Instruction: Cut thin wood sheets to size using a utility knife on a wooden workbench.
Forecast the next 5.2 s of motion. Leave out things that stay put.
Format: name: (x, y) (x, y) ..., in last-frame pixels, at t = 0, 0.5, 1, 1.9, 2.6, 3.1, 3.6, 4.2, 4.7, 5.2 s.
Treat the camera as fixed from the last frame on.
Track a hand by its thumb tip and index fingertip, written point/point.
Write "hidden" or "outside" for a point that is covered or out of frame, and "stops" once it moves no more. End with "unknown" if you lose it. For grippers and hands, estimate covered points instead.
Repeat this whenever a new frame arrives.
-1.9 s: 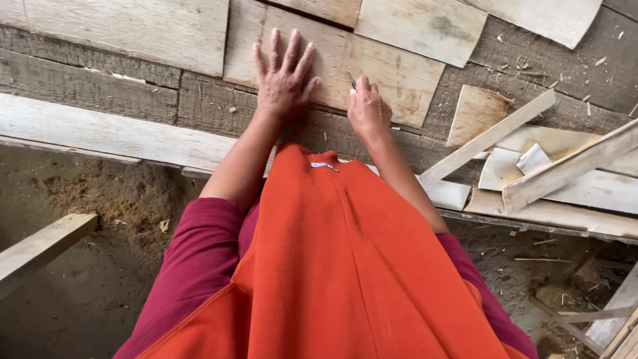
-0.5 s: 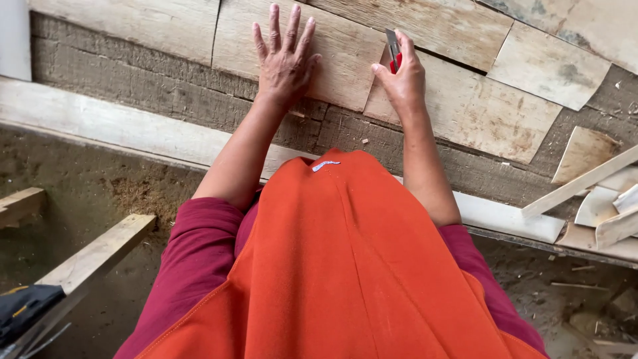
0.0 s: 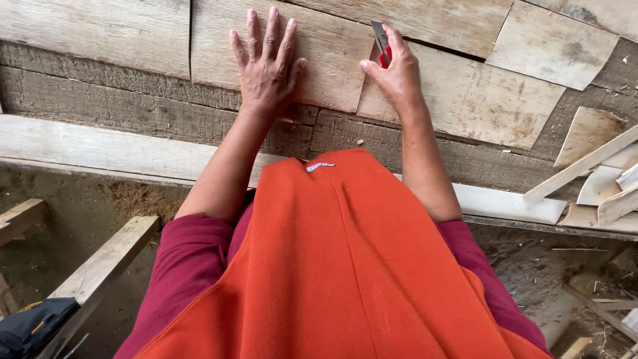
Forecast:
red utility knife: (384, 48) (383, 46) (383, 46) (382, 58) (377, 69) (377, 68) (377, 68) (377, 67) (358, 74) (350, 76)
left hand: (304, 58)/(293, 22) (304, 58)/(294, 21) (305, 58)/(293, 23) (303, 56)/(294, 22) (303, 52)/(293, 20) (303, 51)/(293, 18) (304, 52)/(294, 18) (304, 51)/(294, 18) (305, 52)/(293, 18) (289, 54)/(289, 19)
right hand: (362, 64)/(386, 25) (363, 62)/(383, 25) (362, 63)/(382, 26) (369, 68)/(384, 49) (376, 77)/(383, 64) (375, 75)/(381, 66) (375, 76)/(380, 65) (377, 76)/(383, 62) (345, 85)/(357, 65) (337, 89)/(349, 70)

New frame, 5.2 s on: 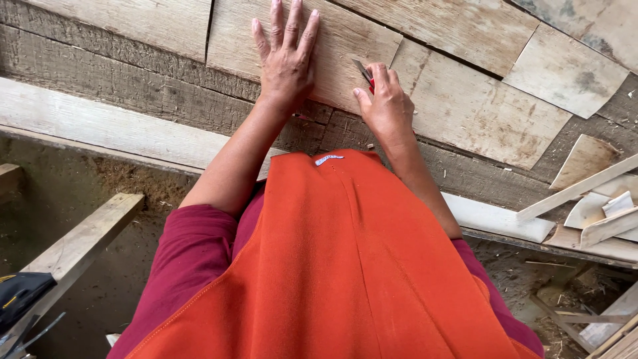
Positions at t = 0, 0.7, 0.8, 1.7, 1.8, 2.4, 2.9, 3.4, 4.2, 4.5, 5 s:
red utility knife: (370, 81) (318, 59) (318, 69) (275, 41) (273, 43) (322, 100) (274, 57) outside outside stops
rectangular veneer sheet: (112, 18) (112, 18) (112, 18) (112, 18) (112, 18) (112, 18) (112, 18) outside outside outside outside
left hand: (311, 50)/(316, 14) (287, 57)/(294, 15) (304, 49)/(295, 14) (278, 11)/(270, 25) (276, 14)/(272, 26) (289, 57)/(298, 30) (176, 54)/(178, 20) outside outside unknown
right hand: (354, 92)/(369, 74) (321, 67)/(315, 49) (287, 62)/(287, 50) (229, 37)/(238, 13) (233, 37)/(231, 13) (327, 105)/(320, 90) (272, 70)/(276, 51) outside outside stops

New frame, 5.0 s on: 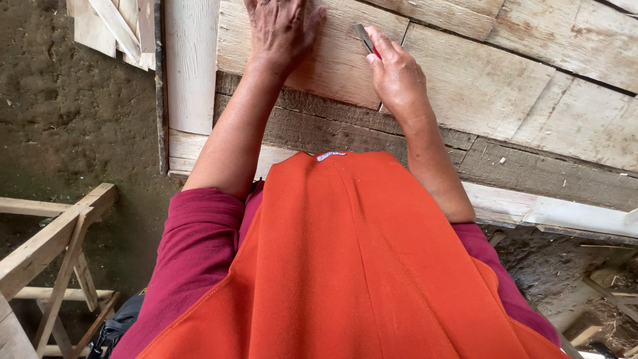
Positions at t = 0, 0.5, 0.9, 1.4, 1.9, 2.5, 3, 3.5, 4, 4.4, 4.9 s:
red utility knife: (373, 49) (371, 50) (371, 50) (372, 51) (389, 5) outside outside outside (402, 20) (428, 32) (429, 35)
right hand: (370, 60)/(367, 29) (369, 60)/(367, 28) (368, 60)/(366, 30) (368, 60)/(368, 29) (386, 16)/outside outside (384, 0)/outside (384, 0)/outside (402, 31)/(403, 20) (424, 45)/(430, 37) (424, 43)/(432, 35)

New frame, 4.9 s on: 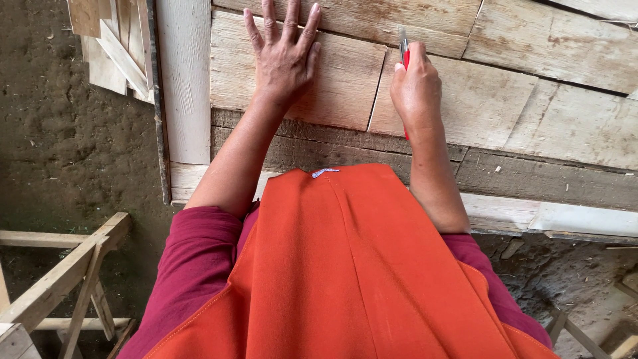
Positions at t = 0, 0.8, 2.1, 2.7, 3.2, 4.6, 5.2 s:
red utility knife: (406, 59) (382, 87) (572, 160) (572, 174) (549, 161) (535, 164) (537, 164)
rectangular veneer sheet: (295, 71) (278, 122) (557, 214) stops
left hand: (317, 44)/(318, 8) (322, 52)/(318, 13) (524, 152)/(528, 119) (529, 161)/(548, 130) (501, 152)/(514, 130) (509, 153)/(513, 131) (508, 153)/(514, 131)
right hand: (402, 66)/(408, 58) (378, 95)/(384, 89) (568, 169)/(572, 165) (571, 181)/(575, 180) (550, 170)/(554, 159) (535, 171)/(536, 168) (538, 171)/(539, 168)

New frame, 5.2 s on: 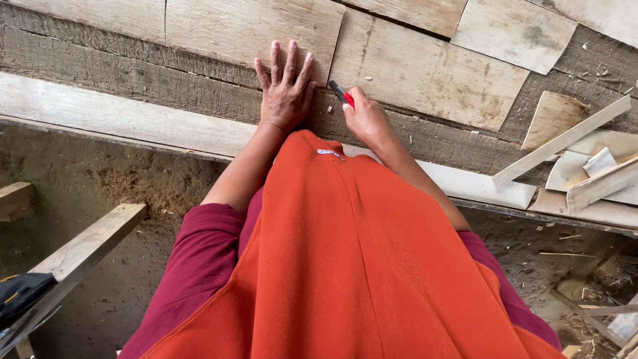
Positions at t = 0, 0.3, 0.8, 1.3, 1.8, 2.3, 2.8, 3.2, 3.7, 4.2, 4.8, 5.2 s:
red utility knife: (347, 98) (358, 92) (363, 91) (407, 116) (445, 127) (486, 147) (541, 161) (575, 168) (600, 190) outside outside outside
small brown-stained veneer piece: (553, 120) (553, 120) (553, 120) (553, 120) (553, 120) (553, 120) (553, 120) (580, 136) (612, 164) outside outside outside
narrow veneer strip: (562, 141) (562, 141) (562, 141) (562, 141) (562, 141) (562, 141) (562, 141) (588, 149) (592, 173) outside outside outside
wide veneer offcut with curled edge: (604, 184) (604, 184) (604, 184) (604, 184) (604, 184) (604, 184) (604, 184) (604, 184) (604, 184) outside outside outside
small curled white veneer scrap: (600, 162) (600, 162) (600, 162) (600, 162) (600, 162) (600, 162) (600, 162) (600, 162) (600, 162) (608, 171) outside outside
left hand: (315, 82)/(312, 55) (314, 83)/(312, 55) (313, 83)/(310, 53) (328, 83)/(329, 58) (418, 138)/(444, 125) (464, 158)/(472, 154) (529, 144)/(522, 126) (538, 148)/(540, 143) (556, 168)/(558, 163) (596, 188)/(606, 171) (633, 168)/(636, 162) (612, 163)/(610, 159)
right hand: (347, 105)/(352, 103) (356, 99)/(362, 96) (363, 100)/(368, 92) (404, 125)/(411, 124) (435, 140)/(445, 131) (482, 153)/(491, 148) (530, 165)/(554, 159) (564, 169)/(576, 162) (594, 181)/(611, 177) outside outside outside

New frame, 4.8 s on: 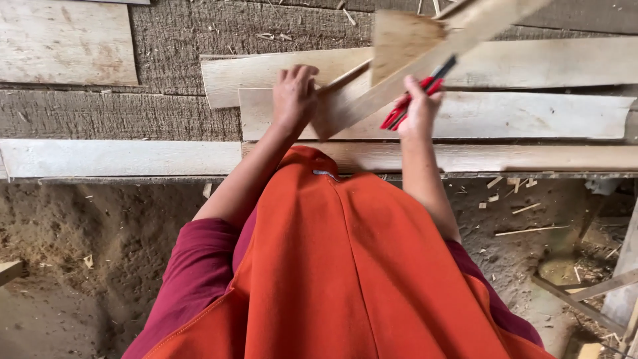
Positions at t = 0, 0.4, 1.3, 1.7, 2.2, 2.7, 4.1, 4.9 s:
red utility knife: (419, 94) (374, 88) (357, 73) (358, 67) (357, 63) (342, 89) (353, 89) (379, 68)
small brown-stained veneer piece: (405, 44) (428, 15) stops
narrow veneer strip: (411, 73) outside stops
wide veneer offcut with curled edge: (447, 40) (434, 25) stops
small curled white veneer scrap: (323, 95) (311, 103) (313, 113) (313, 113) (313, 113) (313, 113) (332, 104) hidden
long tan veneer strip: (469, 65) (469, 65) (469, 65) (439, 62) (437, 53) (450, 39) stops
long white veneer strip: (447, 115) (447, 115) (447, 115) (447, 115) (447, 115) (437, 118) (440, 104) (448, 103)
left hand: (310, 83)/(315, 76) (286, 84)/(294, 81) (232, 78)/(197, 60) (212, 69)/(209, 73) (216, 59)/(211, 58) (252, 70)/(255, 50) (277, 92)/(295, 69) (282, 95)/(297, 81)
right hand: (412, 76)/(427, 81) (359, 84)/(368, 76) (352, 82)/(354, 68) (351, 75)/(356, 62) (354, 60)/(357, 58) (333, 111)/(341, 91) (342, 115)/(352, 92) (369, 83)/(382, 68)

